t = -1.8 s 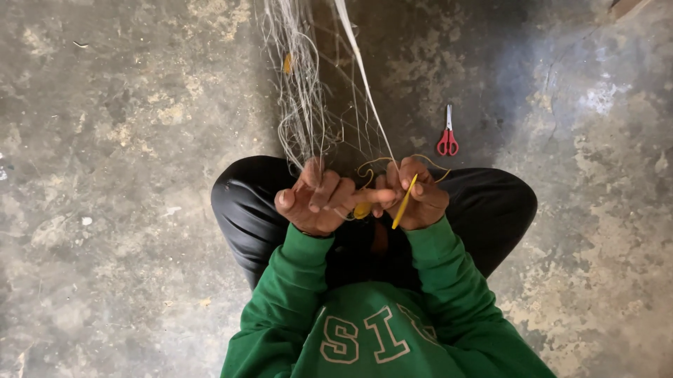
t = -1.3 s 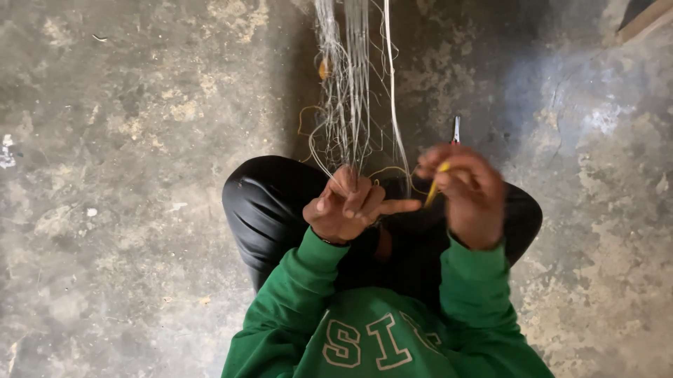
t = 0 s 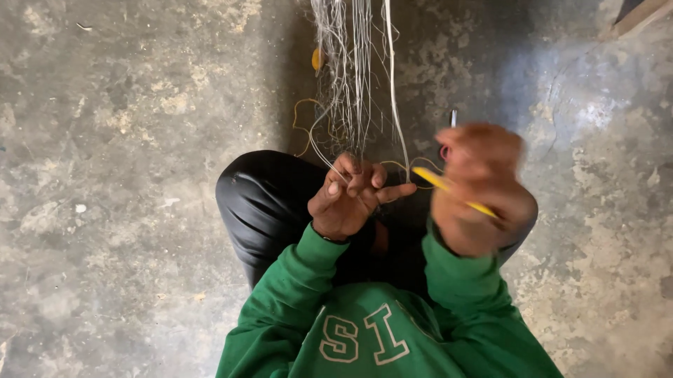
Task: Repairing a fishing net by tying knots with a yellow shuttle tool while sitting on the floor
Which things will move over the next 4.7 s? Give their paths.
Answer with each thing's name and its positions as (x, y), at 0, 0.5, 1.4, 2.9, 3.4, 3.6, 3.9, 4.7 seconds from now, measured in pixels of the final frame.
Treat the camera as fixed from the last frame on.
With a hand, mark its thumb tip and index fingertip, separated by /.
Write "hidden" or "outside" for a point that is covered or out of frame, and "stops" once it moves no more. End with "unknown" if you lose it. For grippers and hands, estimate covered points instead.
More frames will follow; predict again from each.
yellow netting shuttle: (454, 192) (381, 302) (371, 165) (409, 246) (382, 274) (383, 176) (378, 174) (361, 171)
white fishing net with cords and floats: (350, 92) (354, 94) (346, 92) (353, 95) (347, 94) (355, 94) (356, 93) (363, 87)
left hand: (335, 190)/(353, 172) (380, 179)/(355, 169) (378, 220)/(357, 175) (336, 168)/(356, 170) (361, 188)/(358, 174) (343, 185)/(370, 163) (344, 175)/(377, 166) (335, 150)/(383, 177)
right hand: (461, 216)/(442, 188) (375, 297)/(372, 294) (375, 161)/(381, 163) (409, 247)/(397, 239) (401, 271)/(390, 267) (408, 181)/(388, 171) (388, 169)/(367, 158) (361, 164)/(357, 163)

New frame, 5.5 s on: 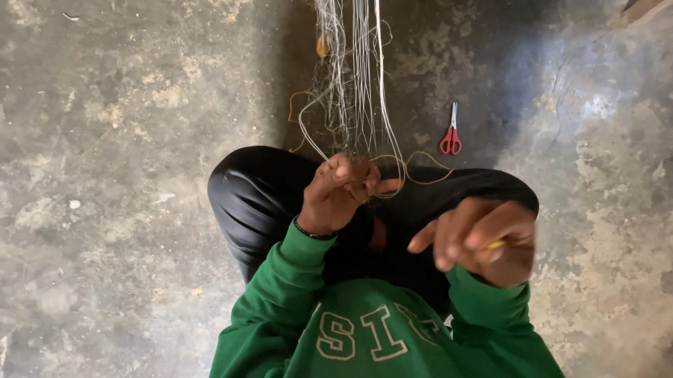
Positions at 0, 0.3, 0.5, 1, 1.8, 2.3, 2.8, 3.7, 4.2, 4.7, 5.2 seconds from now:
yellow netting shuttle: (494, 245) (451, 231) (462, 215) (426, 192) (432, 154) (428, 155) (428, 153) (461, 171) (412, 160) (399, 158) (392, 155)
white fishing net with cords and floats: (352, 89) (344, 89) (336, 91) (342, 93) (349, 89) (351, 89) stops
left hand: (343, 169)/(347, 184) (335, 181)/(341, 192) (340, 181)/(337, 186) (350, 183)/(342, 181) (359, 174)/(337, 175) (376, 175)/(346, 176) (374, 171)/(341, 185) (367, 190)/(340, 193) (367, 187)/(344, 189) (371, 188)/(343, 192) (373, 185)/(343, 189)
right hand: (486, 257)/(472, 246) (454, 240)/(434, 231) (463, 223)/(446, 214) (428, 199)/(417, 185) (414, 164)/(415, 165) (409, 165)/(411, 163) (409, 164)/(412, 163) (442, 163)/(442, 158) (417, 169)/(412, 154) (404, 159)/(403, 154) (390, 155)/(397, 138)

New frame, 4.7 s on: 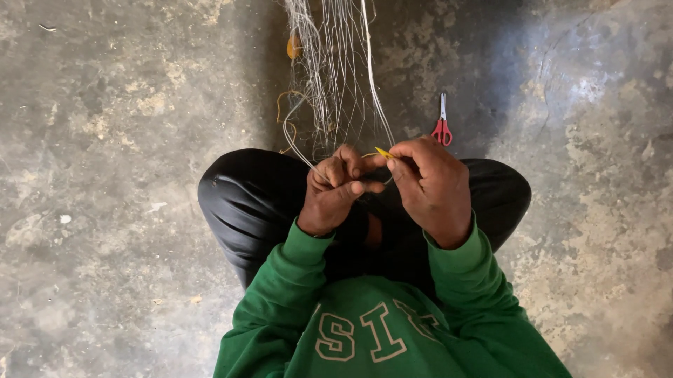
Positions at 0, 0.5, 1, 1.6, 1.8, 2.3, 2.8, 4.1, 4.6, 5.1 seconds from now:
yellow netting shuttle: (386, 154) (378, 151) (365, 242) (337, 266) (340, 258) (347, 255) (337, 256) (337, 177) (347, 160) (358, 162)
white fishing net with cords and floats: (333, 84) (334, 82) (329, 82) (321, 82) (317, 86) (315, 82) (305, 83) (300, 89) (297, 88) (303, 89)
left hand: (360, 186)/(333, 192) (362, 183)/(333, 189) (359, 177)/(336, 189) (356, 174)/(334, 182) (357, 172)/(343, 174) (353, 170)/(328, 182) (348, 172)/(324, 193) (338, 167)/(310, 190) (341, 170)/(308, 190) (341, 167)/(311, 184)
right hand: (391, 154)/(389, 150) (376, 152)/(382, 135) (351, 260)/(350, 268) (330, 259)/(333, 256) (338, 253)/(341, 249) (344, 252)/(347, 248) (338, 254)/(333, 250) (354, 169)/(343, 170) (358, 156)/(359, 159) (372, 156)/(373, 161)

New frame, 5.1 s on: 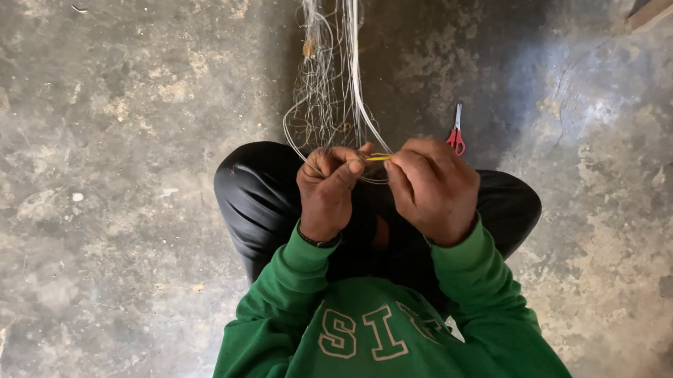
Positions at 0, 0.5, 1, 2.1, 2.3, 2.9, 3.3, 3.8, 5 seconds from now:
yellow netting shuttle: (381, 159) (371, 158) (358, 168) (378, 217) (388, 256) (351, 254) (379, 181) (381, 168) (405, 192)
white fishing net with cords and floats: (330, 84) (331, 84) (340, 85) (344, 83) (342, 85) (352, 87) (345, 93) (347, 95) (355, 93)
left hand: (360, 164)/(328, 178) (365, 165)/(332, 179) (368, 166)/(339, 180) (380, 165)/(343, 183) (379, 165)/(344, 179) (391, 184)/(358, 181) (367, 171)/(344, 186) (367, 171)/(346, 183) (362, 167)/(352, 176)
right hand: (395, 153)/(395, 158) (385, 152)/(385, 159) (363, 160)/(352, 151) (390, 254)/(383, 247) (389, 251)/(381, 250) (358, 246)/(343, 245) (394, 183)/(386, 181) (396, 163)/(398, 169) (408, 187)/(399, 179)

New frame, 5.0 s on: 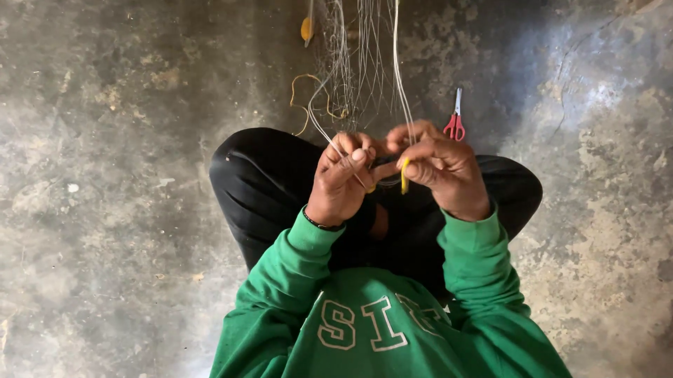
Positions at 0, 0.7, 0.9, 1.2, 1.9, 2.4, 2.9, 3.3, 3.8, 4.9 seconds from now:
yellow netting shuttle: (405, 176) (447, 158) (435, 157) (425, 155) (429, 152) (393, 173) (370, 156) (400, 211) hidden (389, 149)
white fishing net with cords and floats: (353, 73) (357, 78) (352, 78) (339, 77) (345, 79) (339, 79) (361, 77) (358, 76) (350, 77) (361, 79)
left hand: (361, 151)/(351, 161) (346, 148)/(343, 144) (342, 149)/(343, 137) (331, 150)/(330, 135) (328, 149)/(327, 137) (344, 155)/(344, 145) (362, 164)/(359, 142) (368, 168)/(357, 136) (362, 157)/(362, 153) (365, 145)/(367, 162)
right hand: (408, 171)/(399, 163) (460, 144)/(447, 147) (449, 142)/(437, 145) (437, 139)/(425, 141) (440, 137)/(427, 139) (400, 175)/(394, 167) (377, 157)/(374, 148) (398, 209)/(395, 199) (390, 202)/(368, 192) (408, 145)/(401, 149)

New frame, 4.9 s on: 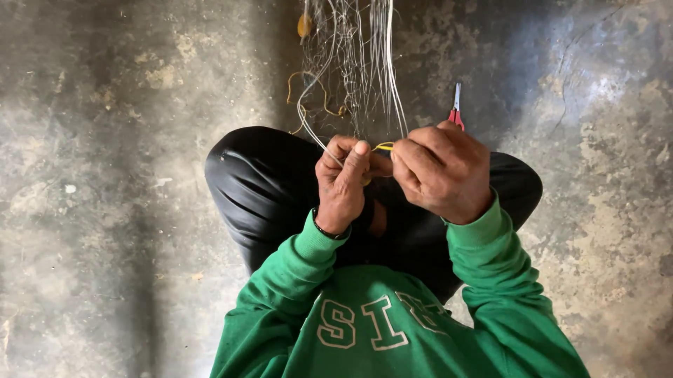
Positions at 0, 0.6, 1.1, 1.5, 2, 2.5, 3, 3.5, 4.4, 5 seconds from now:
yellow netting shuttle: (385, 148) (384, 157) (391, 147) (393, 146) (386, 160) (428, 131) (384, 106) (435, 166) (407, 104) (366, 194)
white fishing net with cords and floats: (355, 76) (356, 77) (360, 76) (358, 75) (366, 73) (355, 76) (344, 75) (336, 73) (349, 75) (350, 76)
left hand: (361, 143)/(363, 160) (359, 145)/(365, 154) (367, 143)/(371, 156) (362, 143)/(368, 154) (373, 142)/(378, 149) (374, 158)/(362, 148) (369, 156)/(356, 139) (355, 145)/(342, 133) (376, 154)/(354, 127) (372, 154)/(351, 123)
right hand: (403, 144)/(396, 148) (397, 154)/(396, 156) (415, 151)/(408, 155) (417, 149)/(410, 159) (382, 164)/(386, 143) (428, 134)/(423, 131) (378, 110)/(381, 123) (434, 169)/(432, 156) (381, 112)/(368, 113) (346, 205)/(339, 178)

